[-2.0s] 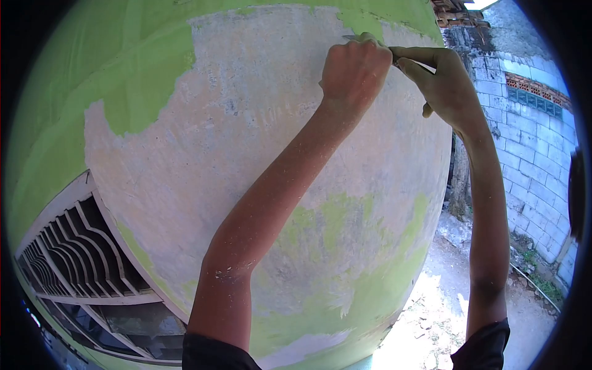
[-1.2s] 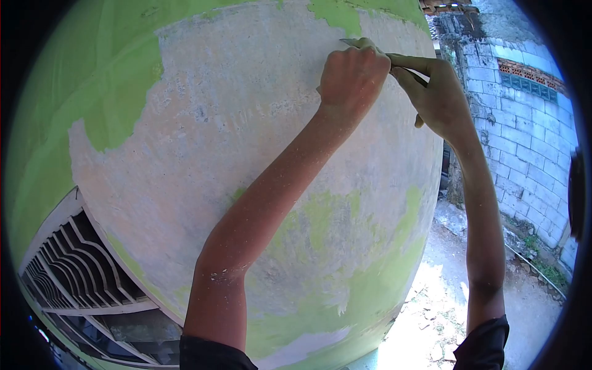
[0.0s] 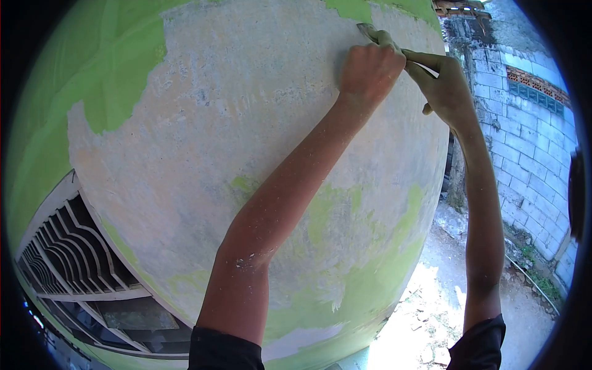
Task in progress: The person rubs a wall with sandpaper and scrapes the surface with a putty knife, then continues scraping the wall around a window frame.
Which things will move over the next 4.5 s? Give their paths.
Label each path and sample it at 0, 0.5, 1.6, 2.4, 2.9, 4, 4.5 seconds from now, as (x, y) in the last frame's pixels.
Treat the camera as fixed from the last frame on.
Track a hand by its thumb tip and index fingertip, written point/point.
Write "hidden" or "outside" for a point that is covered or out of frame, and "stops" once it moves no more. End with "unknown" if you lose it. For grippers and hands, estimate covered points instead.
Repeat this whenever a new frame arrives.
metal putty knife: (394, 48) (396, 47) (401, 31) (405, 27) (404, 26) (398, 30) (403, 31)
left hand: (382, 62)/(381, 65) (386, 57)/(385, 59) (387, 43)/(386, 46) (389, 43)/(389, 46) (392, 38)/(391, 40) stops
right hand: (412, 65)/(406, 58) (414, 59)/(406, 50) (412, 49)/(409, 43) (411, 41)/(409, 36) (417, 39)/(412, 33) (408, 41)/(405, 33) (412, 39)/(408, 32)

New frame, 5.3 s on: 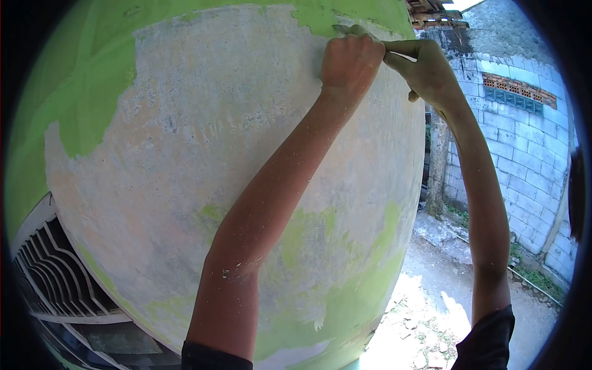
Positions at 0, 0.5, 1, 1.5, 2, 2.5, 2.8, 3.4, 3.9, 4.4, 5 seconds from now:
metal putty knife: (374, 42) (372, 49) (367, 46) (365, 51) (367, 66) (351, 59) (353, 67) (348, 57) (344, 43) (351, 48) (363, 45)
folded piece of sandpaper: hidden hidden (307, 81) (305, 87) hidden hidden hidden (268, 89) hidden hidden hidden
left hand: (363, 49)/(363, 52) (359, 53)/(359, 56) (353, 53)/(353, 56) (354, 54)/(353, 54) (348, 73)/(349, 68) (331, 60)/(326, 57) (327, 65)/(326, 61) (330, 56)/(327, 61) (333, 53)/(333, 57) (340, 59)/(339, 62) (348, 62)/(348, 64)
right hand: (384, 50)/(381, 44) (385, 59)/(380, 51) (375, 50)/(373, 44) (382, 52)/(379, 47) (382, 80)/(377, 67) (383, 74)/(364, 61) (376, 81)/(360, 63) (365, 63)/(357, 55) (359, 51)/(354, 43) (365, 60)/(360, 51) (376, 66)/(372, 56)

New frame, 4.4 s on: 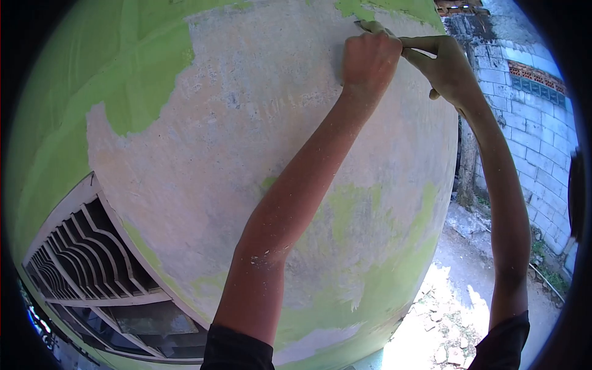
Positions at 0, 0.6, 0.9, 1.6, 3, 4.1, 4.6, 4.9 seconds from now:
metal putty knife: (393, 38) (402, 35) (407, 45) (409, 40) (404, 39) (398, 44) (402, 45) (400, 37)
left hand: (383, 48)/(382, 50) (390, 50)/(389, 52) (392, 52)/(390, 56) (397, 49)/(397, 50) (390, 44)/(390, 47) (383, 46)/(382, 47) (388, 45)/(387, 48) (387, 45)/(387, 48)
right hand: (407, 49)/(401, 41) (416, 55)/(411, 46) (417, 57)/(411, 48) (423, 53)/(417, 45) (415, 47)/(411, 40) (406, 50)/(402, 42) (405, 47)/(401, 40) (413, 52)/(408, 45)

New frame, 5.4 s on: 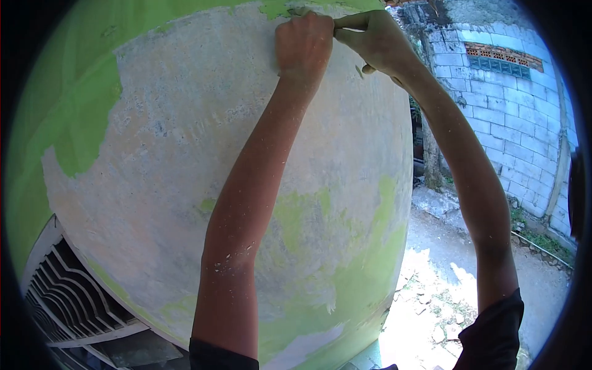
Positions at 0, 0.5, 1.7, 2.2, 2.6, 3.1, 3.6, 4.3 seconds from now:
metal putty knife: (330, 22) (327, 17) (332, 15) (331, 79) (359, 243) (365, 279) (372, 279) (375, 260)
folded piece of sandpaper: hidden hidden (273, 59) (302, 197) (320, 290) (349, 306) (359, 307) (365, 288)
left hand: (320, 36)/(319, 38) (312, 29)/(310, 34) (314, 34)/(314, 35) (321, 79)/(319, 65) (330, 270)/(330, 261) (358, 285)/(360, 284) (369, 281)/(374, 279) (377, 262)/(381, 260)
right hand: (338, 33)/(336, 27) (332, 26)/(330, 21) (343, 22)/(341, 18) (351, 100)/(341, 83) (366, 257)/(364, 240) (371, 293)/(368, 280) (372, 296)/(375, 279) (375, 276)/(376, 266)

